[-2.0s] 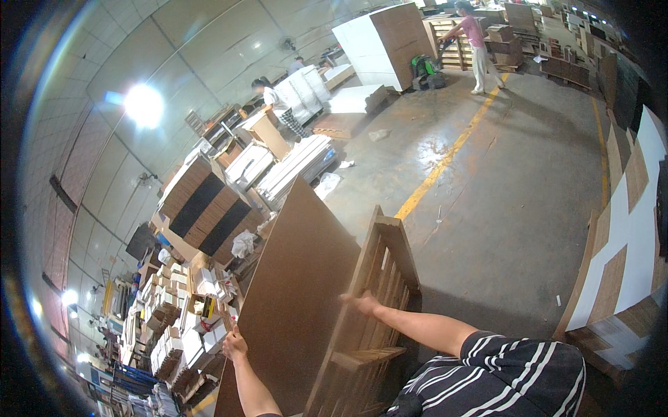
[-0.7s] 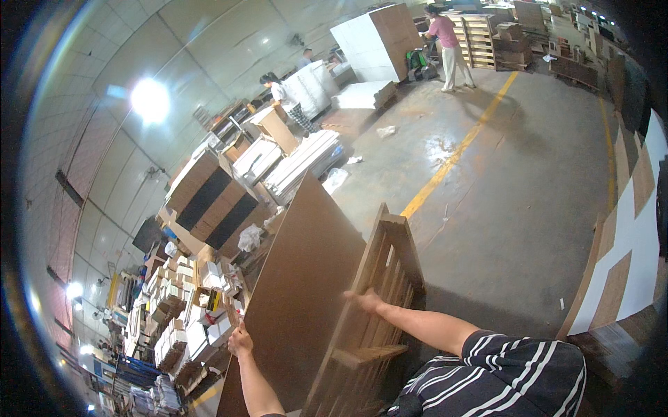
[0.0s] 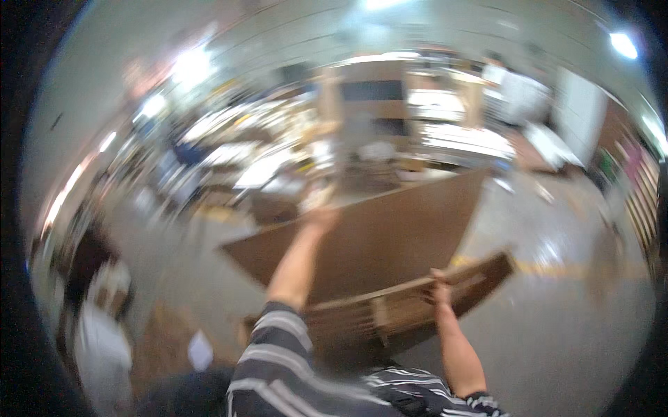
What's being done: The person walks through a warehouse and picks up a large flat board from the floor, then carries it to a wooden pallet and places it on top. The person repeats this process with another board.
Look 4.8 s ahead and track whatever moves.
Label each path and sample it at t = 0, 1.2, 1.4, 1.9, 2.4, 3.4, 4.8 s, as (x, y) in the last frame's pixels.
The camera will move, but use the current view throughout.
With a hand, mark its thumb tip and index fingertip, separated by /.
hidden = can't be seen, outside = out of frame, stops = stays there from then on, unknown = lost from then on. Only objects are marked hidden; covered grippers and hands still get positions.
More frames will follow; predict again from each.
large brown fiberboard sheet: (376, 242) (425, 219) (423, 216) (446, 210) (447, 215) (412, 234) (447, 267)
slatted wooden pallet: (381, 318) (424, 296) (427, 296) (446, 294) (446, 284) (412, 299) (438, 303)
left hand: (335, 209)/(330, 204) (381, 210)/(374, 212) (378, 212)/(371, 214) (375, 220)/(369, 223) (364, 221)/(358, 225) (340, 215)/(329, 218) (353, 308)/(353, 299)
right hand: (435, 272)/(430, 277) (434, 255)/(443, 274) (434, 255)/(445, 274) (430, 254)/(443, 272) (430, 258)/(442, 274) (428, 261)/(441, 278) (442, 270)/(440, 279)

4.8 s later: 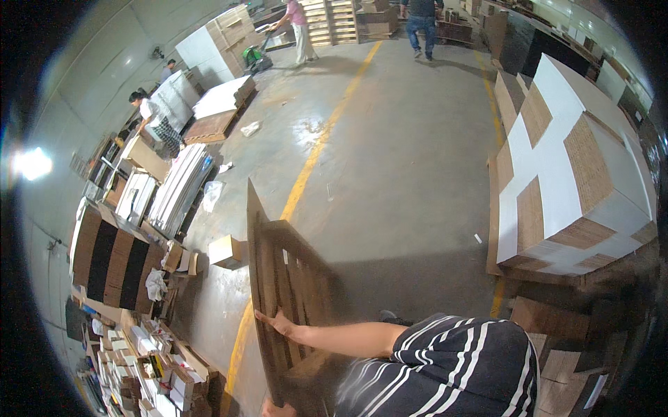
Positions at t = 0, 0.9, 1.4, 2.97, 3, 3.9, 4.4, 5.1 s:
large brown fiberboard sheet: (257, 302) (306, 308) (340, 287) (311, 230) (313, 234) (315, 242) (301, 214) (318, 205)
slatted wooden pallet: (292, 318) (333, 332) (364, 281) (321, 219) (321, 218) (336, 233) (318, 205) (285, 160)
left hand: (286, 401)/(277, 398) (337, 394)/(326, 394) (386, 385)/(375, 381) (396, 281)/(382, 284) (396, 281)/(381, 284) (405, 284)/(395, 281) (397, 229)/(390, 235) (405, 194)/(401, 200)
right hand: (255, 317)/(271, 305) (303, 317)/(311, 320) (351, 317)/(359, 317) (335, 263)/(339, 262) (335, 264)/(339, 263) (336, 256)/(340, 258) (324, 220)/(332, 222) (330, 192)/(338, 196)

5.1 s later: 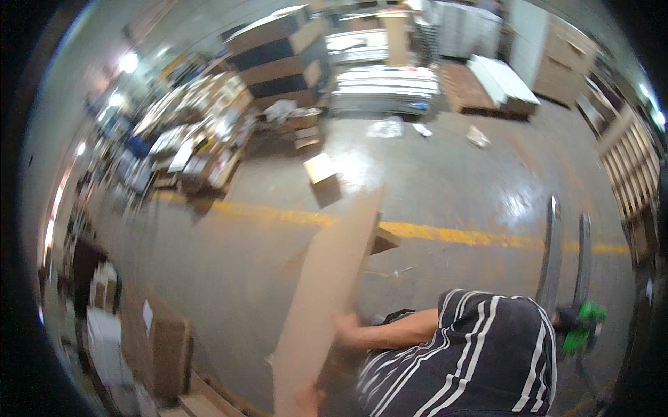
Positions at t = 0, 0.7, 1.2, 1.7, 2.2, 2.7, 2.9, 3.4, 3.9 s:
large brown fiberboard sheet: (315, 302) (334, 323) (364, 331) (412, 347) (421, 362) outside outside outside outside
slatted wooden pallet: (382, 242) (392, 318) (410, 302) (442, 302) (426, 329) (408, 387) (398, 388) (383, 398) (381, 395)
left hand: (322, 391)/(315, 386) (374, 365)/(370, 359) (411, 327)/(407, 324) (450, 323)/(445, 323) (451, 344)/(445, 346) (411, 405)/(407, 407) (388, 408)/(388, 413) (365, 408)/outside (360, 407)/outside
right hand: (330, 314)/(333, 321) (377, 285)/(376, 287) (386, 250)/(378, 255) (421, 243)/(409, 257) (405, 266)/(398, 277) (378, 338)/(360, 328) (377, 349)/(341, 328) (360, 359)/(337, 340) (353, 357)/(336, 342)

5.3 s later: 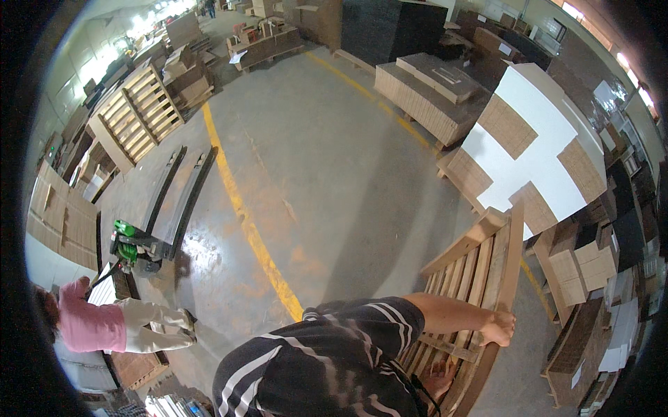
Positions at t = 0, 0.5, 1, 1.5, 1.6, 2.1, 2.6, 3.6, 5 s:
large brown fiberboard sheet: (508, 297) (507, 301) (507, 302) (508, 302) (507, 307) (504, 314) (499, 315) (427, 363) (354, 362)
slatted wooden pallet: (459, 336) (459, 337) (457, 337) (460, 340) (460, 341) (454, 347) (450, 342) (412, 344) (303, 394)
left hand: (480, 343)/(492, 335) (480, 346)/(492, 336) (480, 349)/(493, 339) (480, 352)/(493, 342) (481, 352)/(494, 341) (479, 351)/(490, 343) (481, 343)/(486, 342) (437, 294)/(444, 296) (360, 279)/(370, 282)
right hand: (456, 365)/(451, 363) (451, 376)/(451, 366) (460, 380)/(459, 374) (466, 378)/(465, 373) (464, 380)/(463, 375) (466, 392)/(459, 384) (473, 399)/(467, 384) (438, 334)/(419, 338) (372, 323)/(370, 319)

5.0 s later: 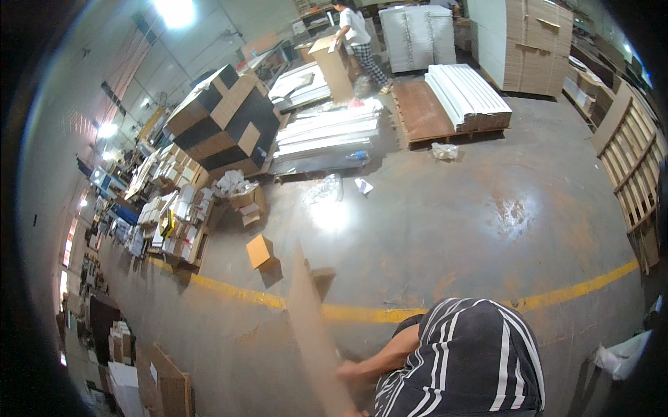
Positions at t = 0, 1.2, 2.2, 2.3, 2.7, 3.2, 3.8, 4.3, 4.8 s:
large brown fiberboard sheet: (316, 344) (425, 322) (516, 265) (536, 264) (569, 233) (596, 220) (594, 187) (605, 164) (616, 149)
slatted wooden pallet: (325, 281) (436, 222) (558, 244) (574, 236) (579, 195) (596, 186) (606, 154) (603, 125) (588, 94)
left hand: (362, 406)/(355, 407) (494, 361)/(487, 365) (580, 260)/(578, 264) (585, 250)/(583, 251) (583, 205)/(581, 206) (607, 187)/(605, 188) (630, 184)/(629, 184) (629, 160)/(629, 159) (622, 135)/(622, 136)
right hand: (334, 374)/(338, 376) (457, 325)/(457, 328) (546, 244)/(545, 249) (557, 230)/(556, 233) (565, 179)/(565, 188) (585, 168)/(583, 178) (614, 166)/(612, 172) (616, 140)/(617, 146) (609, 125)/(610, 129)

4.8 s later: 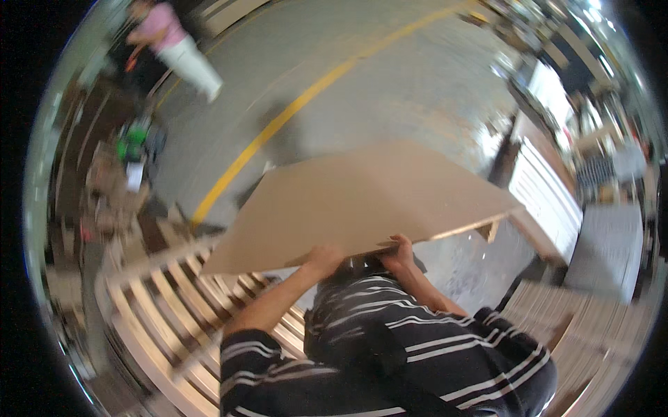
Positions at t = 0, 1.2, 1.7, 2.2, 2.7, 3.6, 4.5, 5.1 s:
large brown fiberboard sheet: (350, 200) (458, 294) (470, 284) (452, 283) (377, 230) stops
slatted wooden pallet: (485, 229) (540, 271) (539, 253) (523, 263) (479, 306) (479, 306) (479, 306) hidden
left hand: (334, 257)/(334, 256) (439, 358)/(439, 350) (460, 339)/(459, 331) (456, 337)/(455, 326) (436, 415)/(430, 411) (430, 373)/(425, 370) (402, 344)/(397, 338) (379, 300)/(376, 300)
right hand: (392, 234)/(384, 232) (475, 317)/(470, 318) (488, 301)/(482, 301) (479, 301)/(478, 300) (484, 305)/(483, 303) (492, 307)/(491, 302) (486, 295)/(486, 293) (440, 191)/(439, 191)

